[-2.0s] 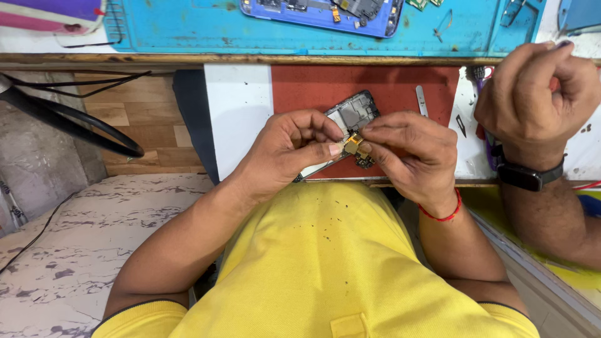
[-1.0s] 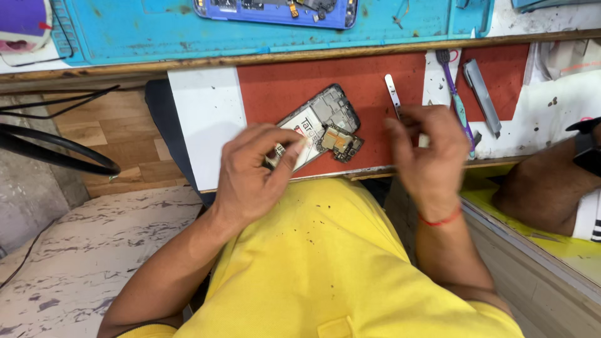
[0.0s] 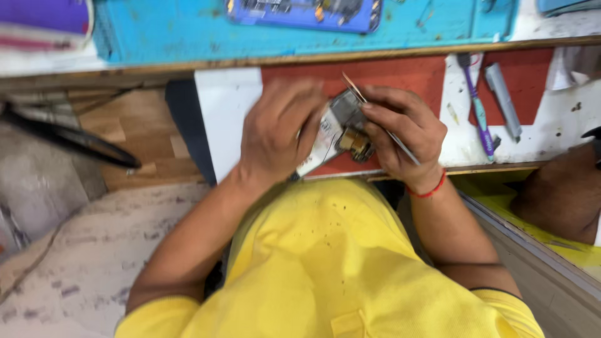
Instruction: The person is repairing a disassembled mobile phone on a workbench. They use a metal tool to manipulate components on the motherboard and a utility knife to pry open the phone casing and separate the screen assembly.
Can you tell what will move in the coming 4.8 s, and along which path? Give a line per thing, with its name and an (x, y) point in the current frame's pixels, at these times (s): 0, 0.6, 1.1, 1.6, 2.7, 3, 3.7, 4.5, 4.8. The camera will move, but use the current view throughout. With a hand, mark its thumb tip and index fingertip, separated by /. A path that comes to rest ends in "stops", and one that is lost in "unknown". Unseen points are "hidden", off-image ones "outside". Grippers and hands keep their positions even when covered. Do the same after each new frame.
metal tweezers: (380, 119) (396, 148) (392, 124) (386, 128) (395, 116) (390, 121) stops
opened phone chassis with white battery: (329, 130) (334, 154) (330, 123) (329, 119) (333, 111) stops
left hand: (320, 109)/(318, 100) (323, 152)/(320, 147) (323, 100)/(321, 96) (325, 94)/(321, 92) (327, 94)/(321, 93) stops
right hand: (370, 121)/(372, 111) (377, 115)/(373, 107) (366, 97)/(377, 94) (361, 101)/(368, 99) (369, 91)/(375, 92) stops

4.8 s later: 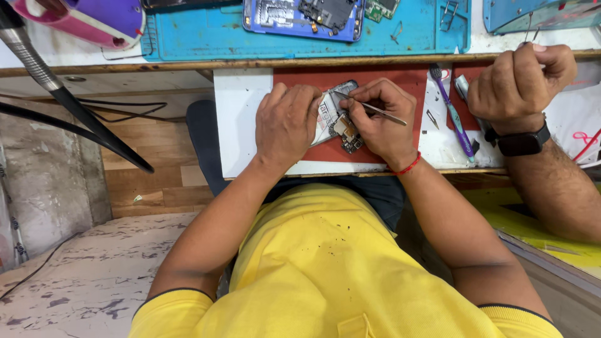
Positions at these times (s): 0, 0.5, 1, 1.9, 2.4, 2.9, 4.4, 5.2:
metal tweezers: (372, 108) (371, 109) (373, 106) (371, 105) (367, 107) (368, 106) (411, 105) (406, 47)
tiny pale sliver-shaped part: hidden hidden hidden hidden hidden hidden (327, 105) (345, 103)
left hand: (320, 101)/(317, 98) (320, 101)/(317, 98) (320, 100)/(316, 98) (318, 103)/(315, 100) (319, 102)/(315, 100) (319, 102)/(315, 100) (326, 106)/(323, 104) (345, 107)/(341, 102)
right hand: (353, 99)/(358, 100) (353, 99)/(359, 101) (354, 98)/(358, 100) (351, 99)/(356, 103) (351, 103)/(355, 105) (353, 101)/(358, 104) (390, 116)/(408, 104) (375, 106)/(403, 76)

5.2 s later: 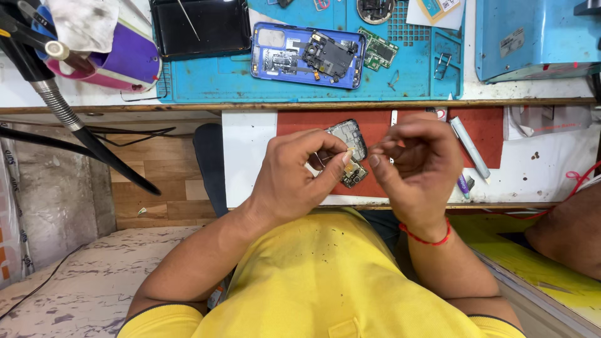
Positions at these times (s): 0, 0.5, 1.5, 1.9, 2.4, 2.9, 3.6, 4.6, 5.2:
gray utility knife: (470, 147) (470, 147) (470, 147) (470, 147) (470, 147) (470, 147) (437, 108) (412, 175) (418, 169)
tiny pale sliver-shaped part: (347, 153) (360, 160) (361, 159) (361, 158) (361, 158) (362, 159) (304, 138) (334, 151) (344, 151)
left hand: (346, 157)/(342, 152) (352, 166)/(352, 155) (356, 172)/(357, 157) (354, 171)/(357, 158) (352, 172)/(357, 158) (352, 173)/(357, 156) (301, 142)/(299, 139) (328, 155)/(332, 155) (337, 159)/(343, 158)
right hand: (374, 156)/(400, 132) (361, 167)/(411, 162) (361, 166)/(405, 164) (361, 165)/(402, 167) (361, 163)/(401, 166) (361, 163)/(399, 168) (445, 118)/(456, 106) (394, 166)/(395, 146) (376, 162)/(380, 144)

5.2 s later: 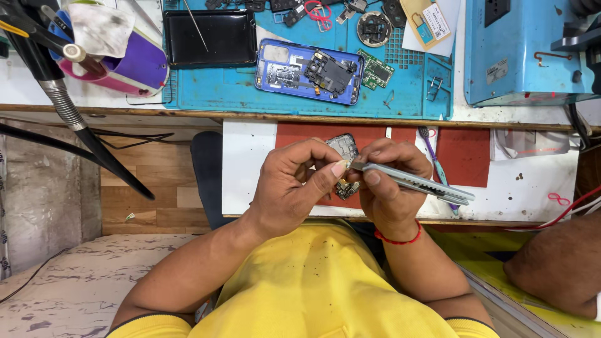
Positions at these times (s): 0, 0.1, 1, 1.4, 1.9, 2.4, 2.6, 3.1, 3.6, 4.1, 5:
gray utility knife: (413, 182) (412, 182) (411, 195) (396, 220) (411, 203) stops
right hand: (373, 173)/(378, 157) (371, 171)/(377, 157) (355, 170)/(372, 161) (345, 169)/(359, 170) (358, 171)/(374, 164) (360, 171)/(374, 164) (359, 171)/(375, 164) (361, 173)/(375, 166) (362, 172)/(377, 163) (365, 172)/(381, 162) (363, 175)/(378, 166)

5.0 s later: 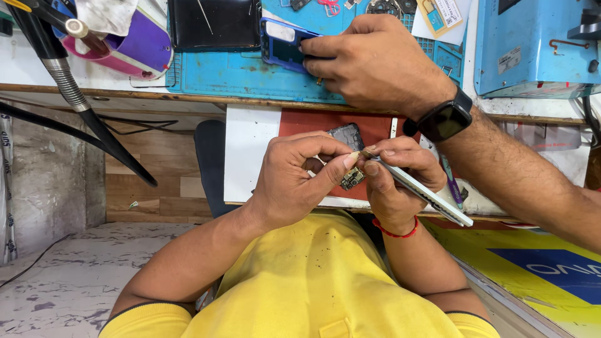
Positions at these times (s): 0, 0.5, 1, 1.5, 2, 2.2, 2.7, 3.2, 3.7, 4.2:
gray utility knife: (421, 192) (422, 175) (414, 184) (411, 181) (427, 176) (424, 176) (392, 136) (415, 178) (410, 181) (407, 180)
tiny pale sliver-shaped part: (356, 154) (356, 157) (351, 163) (347, 160) (341, 156) (340, 156) (320, 141) (330, 153) (336, 158) (335, 156)
left hand: (351, 159)/(354, 160) (351, 162)/(354, 162) (347, 166)/(349, 167) (341, 163)/(344, 163) (338, 160)/(342, 159) (337, 159)/(342, 157) (318, 145)/(322, 145) (325, 160)/(329, 160) (331, 163)/(336, 165) (329, 162)/(333, 163)
right hand: (370, 165)/(386, 157) (374, 163)/(388, 150) (365, 167)/(378, 158) (367, 166)/(380, 156) (389, 158)/(402, 146) (387, 157)/(397, 146) (347, 131)/(352, 108) (363, 163)/(373, 151) (355, 164)/(368, 154) (353, 163)/(365, 153)

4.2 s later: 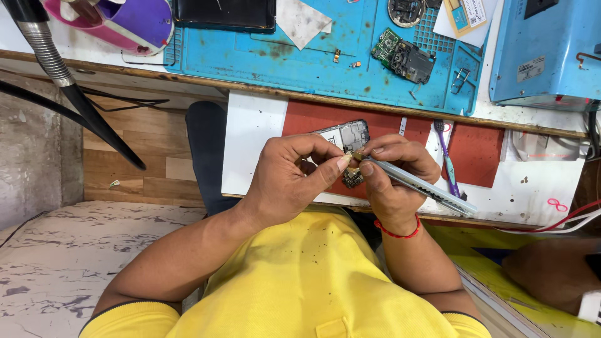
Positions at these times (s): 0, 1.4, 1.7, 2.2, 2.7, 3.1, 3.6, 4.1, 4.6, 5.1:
gray utility knife: (420, 186) (423, 187) (424, 189) (430, 193) (431, 196) (436, 202) (434, 177) (441, 207) (376, 227) (389, 223)
tiny pale sliver-shaped part: (348, 156) (351, 157) (351, 158) (353, 160) (354, 162) (359, 161) (357, 162) (332, 151) (338, 156) (342, 160)
left hand: (342, 162)/(345, 163) (345, 162)/(347, 163) (345, 163)/(347, 165) (348, 164)/(352, 164) (349, 164)/(357, 161) (350, 165)/(358, 158) (353, 169)/(358, 162) (336, 158)/(341, 158) (340, 163)/(345, 161) (341, 169)/(348, 163)
right hand: (365, 165)/(379, 154) (367, 166)/(381, 156) (367, 166)/(380, 157) (382, 169)/(397, 159) (383, 170)/(396, 158) (372, 163)/(371, 152) (375, 159)/(369, 156) (383, 170)/(391, 154) (346, 194)/(359, 190) (354, 190)/(371, 185)

